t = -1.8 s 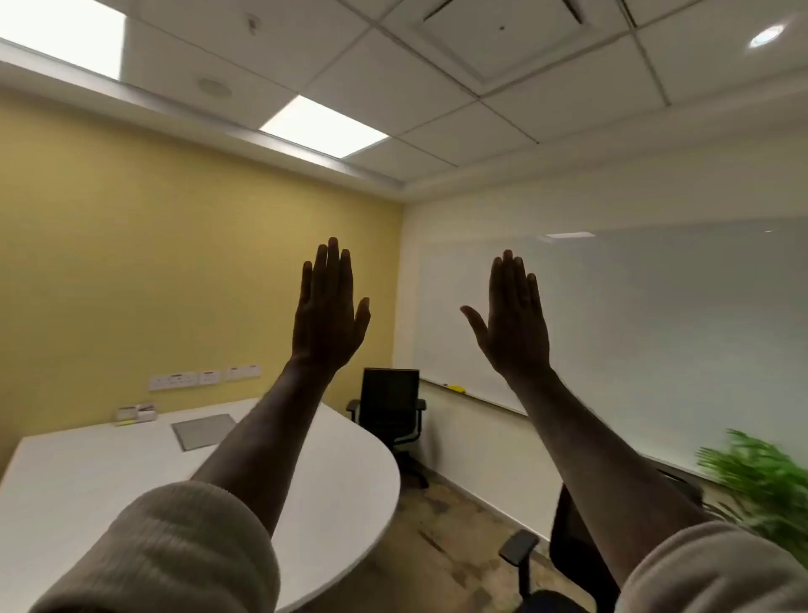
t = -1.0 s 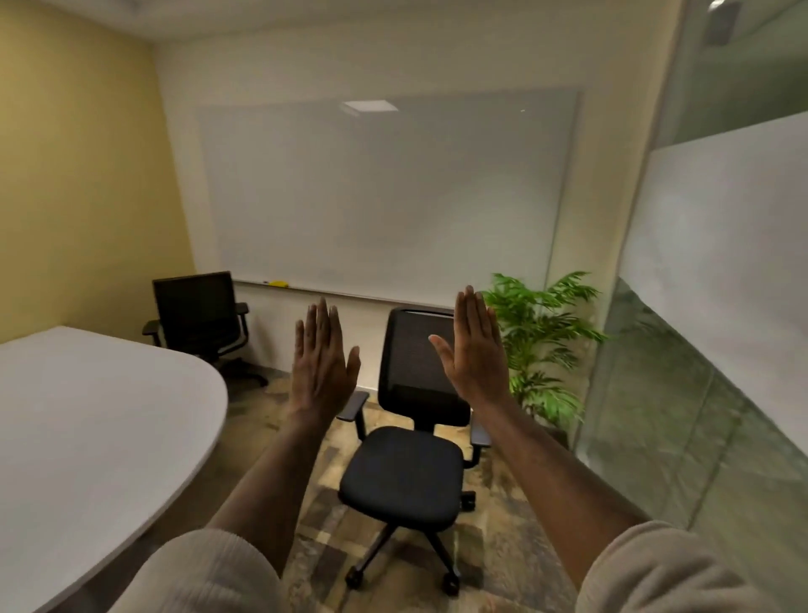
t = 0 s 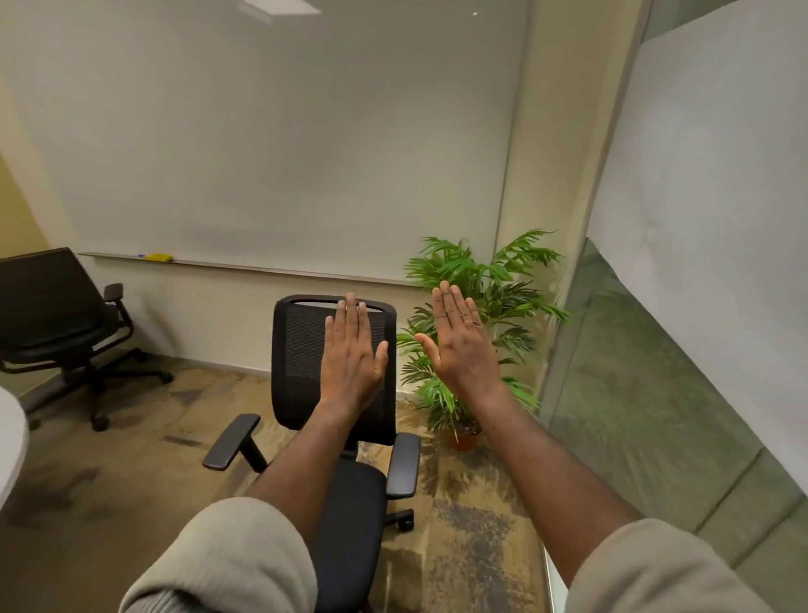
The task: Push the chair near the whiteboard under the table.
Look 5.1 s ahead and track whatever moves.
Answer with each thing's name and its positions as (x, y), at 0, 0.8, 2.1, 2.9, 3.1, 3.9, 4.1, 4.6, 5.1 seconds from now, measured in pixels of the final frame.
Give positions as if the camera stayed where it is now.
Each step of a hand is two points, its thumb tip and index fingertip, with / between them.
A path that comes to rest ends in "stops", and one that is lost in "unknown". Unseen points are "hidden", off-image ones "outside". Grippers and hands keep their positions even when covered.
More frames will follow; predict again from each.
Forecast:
black mesh office chair: (326, 442) (326, 442) (317, 433) (310, 451) (297, 452) (216, 474) (200, 483) (119, 503) (111, 509)
left hand: (382, 342)/(358, 305) (390, 285)/(371, 268) (353, 294)/(342, 303) (356, 315)/(351, 313) (358, 317)/(353, 314) (277, 360)/(273, 370) (253, 364)/(249, 376) (158, 376)/(156, 378) (142, 376)/(140, 382)
right hand: (420, 335)/(442, 292) (413, 267)/(422, 247) (342, 289)/(328, 297) (341, 307)/(340, 306) (341, 313)/(338, 312) (273, 338)/(272, 338) (250, 343)/(250, 340) (157, 351)/(156, 353) (142, 352)/(143, 354)

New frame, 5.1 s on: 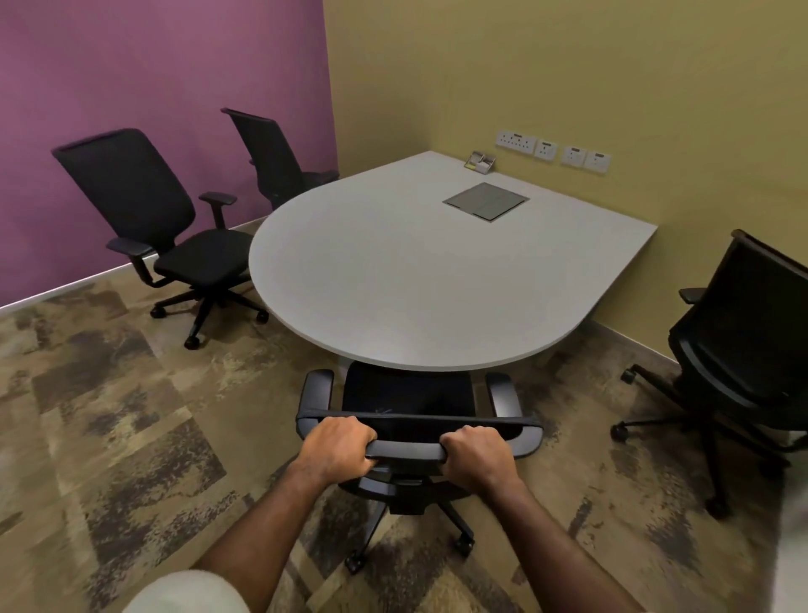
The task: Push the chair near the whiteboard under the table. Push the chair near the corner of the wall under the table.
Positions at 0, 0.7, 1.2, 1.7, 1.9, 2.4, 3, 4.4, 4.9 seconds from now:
black mesh office chair: (410, 449) (405, 451) (413, 421) (400, 390) (397, 380) (395, 379) (395, 377) hidden hidden
left hand: (373, 456)/(364, 454) (359, 464)/(353, 458) (372, 416)/(368, 411) (359, 362)/(348, 360) (357, 345)/(348, 343) (357, 339)/(353, 339) (378, 341)/(376, 323) outside outside
right hand: (443, 454)/(450, 456) (434, 473)/(444, 471) (438, 420)/(449, 416) (418, 367)/(428, 369) (416, 352)/(423, 354) (417, 349)/(425, 350) (399, 340)/(417, 333) outside outside

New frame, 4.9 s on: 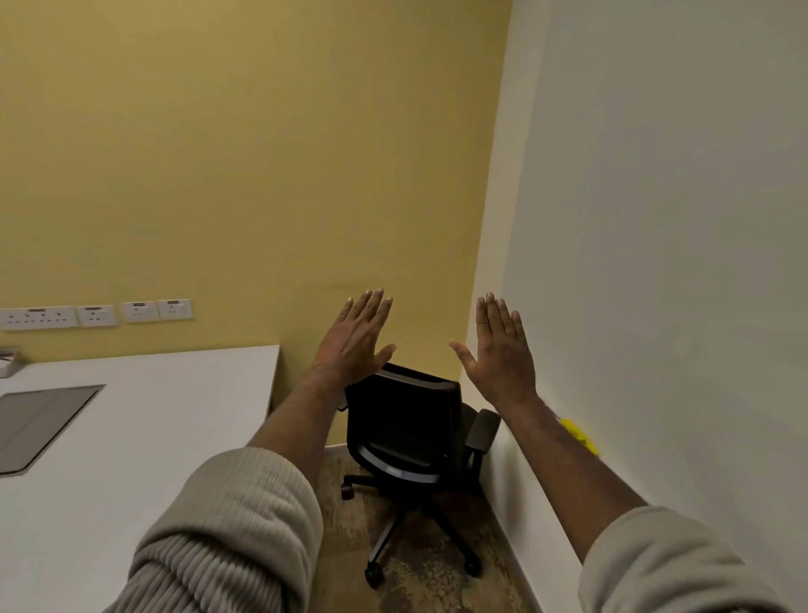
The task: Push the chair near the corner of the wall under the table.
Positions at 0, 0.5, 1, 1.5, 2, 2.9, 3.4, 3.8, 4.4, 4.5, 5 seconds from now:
black mesh office chair: (410, 434) (410, 434) (414, 434) (412, 444) (381, 451) (318, 480) (302, 477) (288, 465) (272, 451) (281, 452) (280, 441)
left hand: (394, 341)/(385, 292) (394, 372)/(391, 344) (393, 383)/(385, 376) (393, 394)/(385, 389) (382, 413)/(373, 409) (369, 411)/(368, 411) (348, 390)/(344, 395) (330, 379)/(326, 384) (311, 360)/(308, 364) (316, 364)/(315, 365) (320, 358)/(321, 358)
right hand: (452, 340)/(483, 300) (405, 361)/(417, 347) (403, 386)/(410, 385) (411, 397)/(413, 400) (407, 411)/(413, 411) (388, 385)/(388, 385) (358, 379)/(354, 383) (337, 368)/(334, 369) (313, 355)/(311, 356) stops

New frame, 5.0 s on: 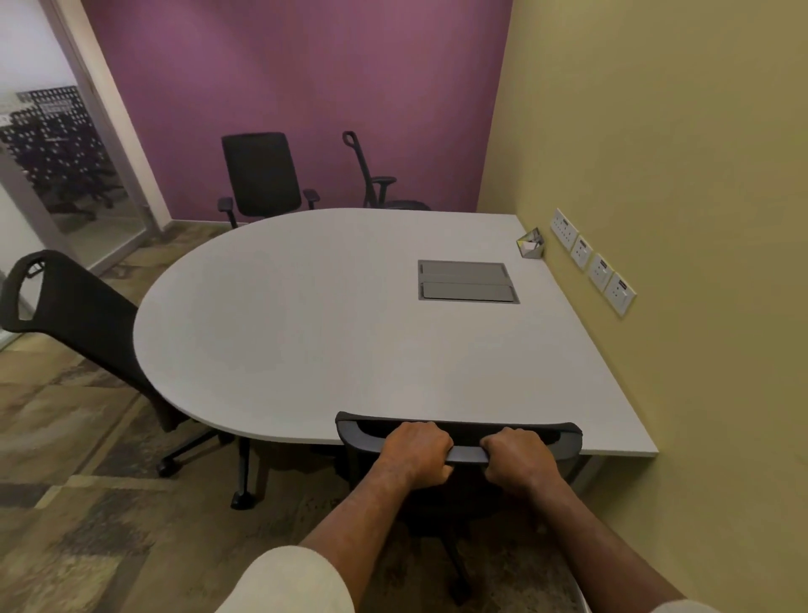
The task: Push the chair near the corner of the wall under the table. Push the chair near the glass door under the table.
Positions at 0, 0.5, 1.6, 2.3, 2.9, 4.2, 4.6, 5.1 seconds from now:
left hand: (446, 461)/(438, 460) (457, 464)/(443, 459) outside unknown
right hand: (488, 460)/(486, 460) (479, 464)/(485, 455) outside outside outside outside outside outside

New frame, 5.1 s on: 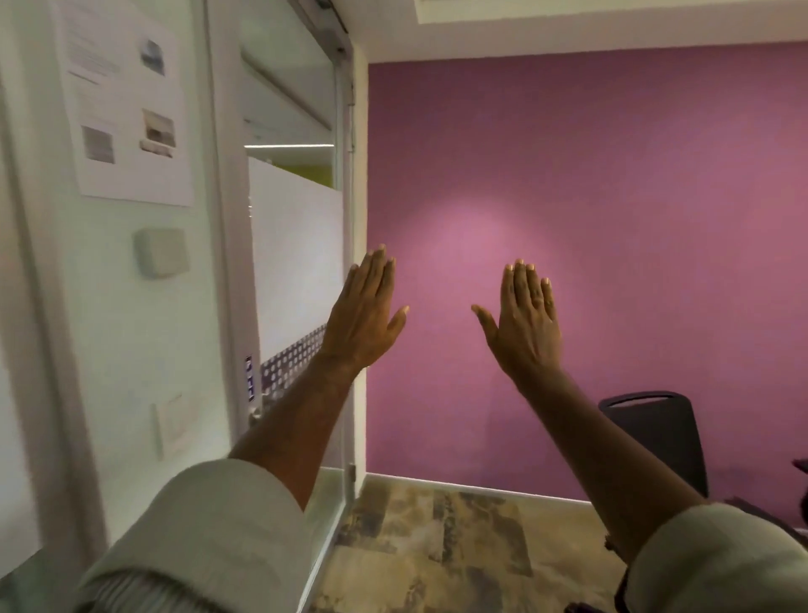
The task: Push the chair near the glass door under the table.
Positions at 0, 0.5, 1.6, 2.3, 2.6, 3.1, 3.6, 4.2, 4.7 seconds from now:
black mesh office chair: (663, 461) (663, 461) (663, 461) (663, 461) (648, 472) (659, 480) (691, 484) outside outside
left hand: (404, 307)/(388, 260) (440, 284)/(432, 256) (564, 286)/(565, 271) (636, 360)/(659, 356) (623, 383)/(639, 391) (636, 402)/(641, 403) (663, 415)/(669, 416) (788, 462)/(794, 464) outside
right hand: (478, 307)/(515, 268) (482, 279)/(509, 261) (603, 294)/(628, 287) (650, 350)/(672, 348) (623, 378)/(633, 385) (619, 402)/(620, 407) (649, 419)/(649, 423) (772, 471)/(775, 478) outside

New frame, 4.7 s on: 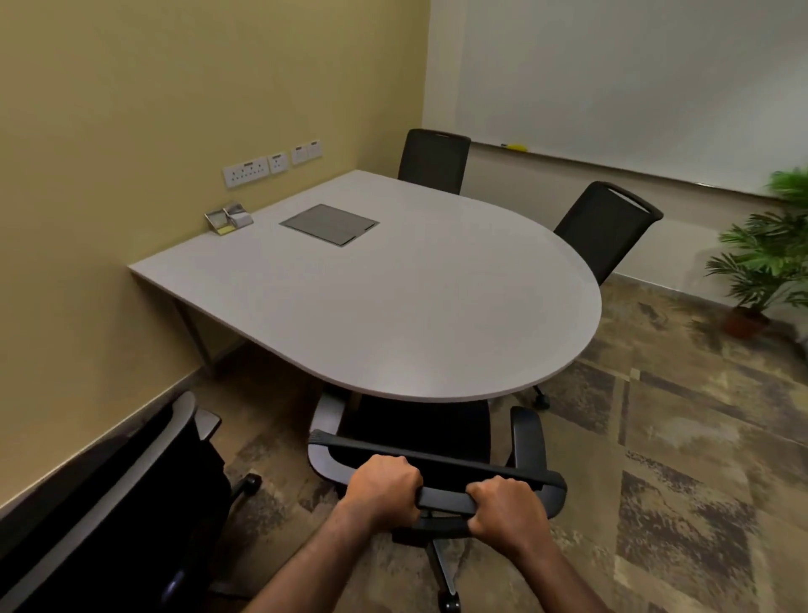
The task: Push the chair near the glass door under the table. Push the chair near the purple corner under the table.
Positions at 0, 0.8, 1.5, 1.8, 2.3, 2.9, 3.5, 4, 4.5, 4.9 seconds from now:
black mesh office chair: (432, 480) (424, 449) (422, 407) (420, 407) (422, 407) (361, 382) stops
black mesh office chair: (114, 531) (114, 531) (114, 531) (114, 531) (114, 531) (114, 531) (114, 531) (114, 531) (116, 549) (120, 538)
left hand: (414, 499)/(402, 493) (392, 447)/(384, 442) (407, 384)/(397, 384) (405, 386)/(397, 385) (406, 387)/(398, 381) (159, 249)/(88, 173) unknown
right hand: (471, 510)/(477, 506) (444, 462)/(450, 456) (454, 394)/(456, 390) (455, 393)/(457, 390) (443, 393)/(447, 388) (190, 259)/(194, 182) unknown

